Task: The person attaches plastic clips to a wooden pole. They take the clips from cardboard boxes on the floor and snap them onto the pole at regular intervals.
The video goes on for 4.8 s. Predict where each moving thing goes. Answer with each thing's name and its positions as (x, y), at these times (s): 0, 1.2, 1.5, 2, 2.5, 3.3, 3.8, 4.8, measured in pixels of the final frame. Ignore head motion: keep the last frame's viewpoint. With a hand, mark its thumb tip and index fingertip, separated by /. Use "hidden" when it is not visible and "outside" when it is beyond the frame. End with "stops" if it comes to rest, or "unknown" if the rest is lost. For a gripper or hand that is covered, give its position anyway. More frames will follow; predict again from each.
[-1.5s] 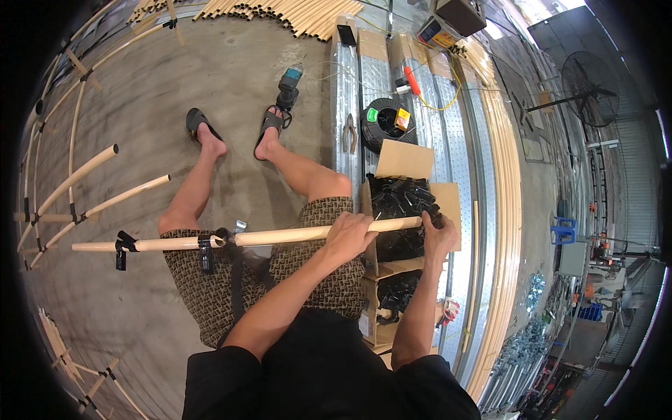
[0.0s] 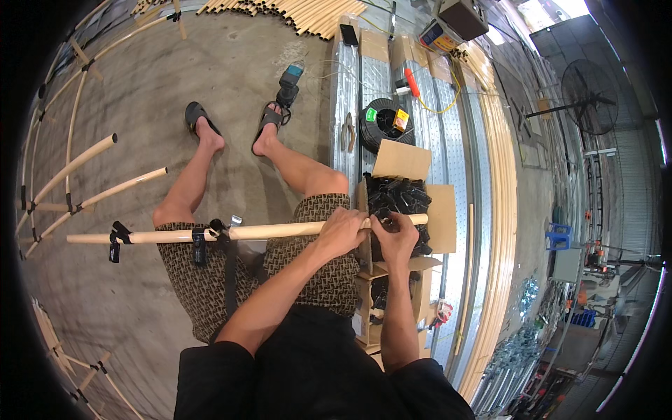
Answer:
long wooden pole with black clips: (257, 232) (266, 227) (254, 213) (264, 220) (261, 224) (253, 229) (256, 222) (263, 220)
black plastic clip: (382, 219) (383, 217) (389, 191) (386, 216) (383, 222) (385, 224) (395, 221) (400, 222)
left hand: (365, 231)/(364, 220) (298, 237)/(277, 229) (303, 217)/(282, 212) (305, 224)/(292, 213) (381, 236)/(383, 236) (389, 244)/(388, 235) (397, 241)/(399, 227) (398, 244)/(400, 225)
right hand: (373, 219)/(388, 212) (386, 230)/(388, 207) (400, 217)/(399, 194) (386, 239)/(392, 222) (380, 244)/(391, 230) (388, 234)/(390, 227) (396, 228)/(402, 228) (398, 231)/(404, 229)

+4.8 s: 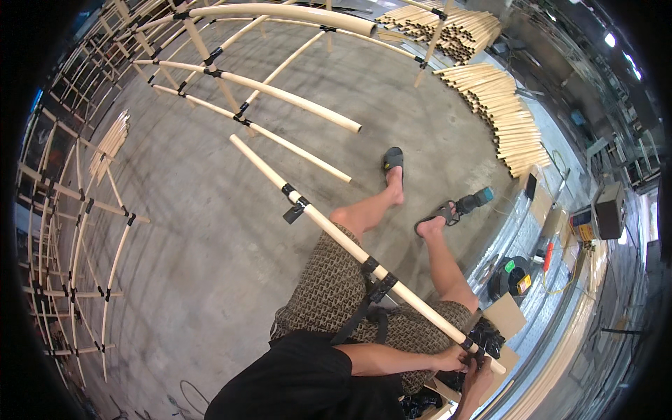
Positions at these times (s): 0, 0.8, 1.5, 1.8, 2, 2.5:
black plastic clip: (479, 356) (469, 355) (468, 351) stops
left hand: (464, 370)/(476, 358) (454, 367)/(465, 355) (460, 365)/(463, 360) (458, 362)/(458, 359) (454, 365)/(458, 359) (449, 363)/(453, 357)
right hand: (475, 361)/(478, 362) (467, 358)/(470, 362) (466, 360)/(470, 359) (465, 357)/(468, 359) stops

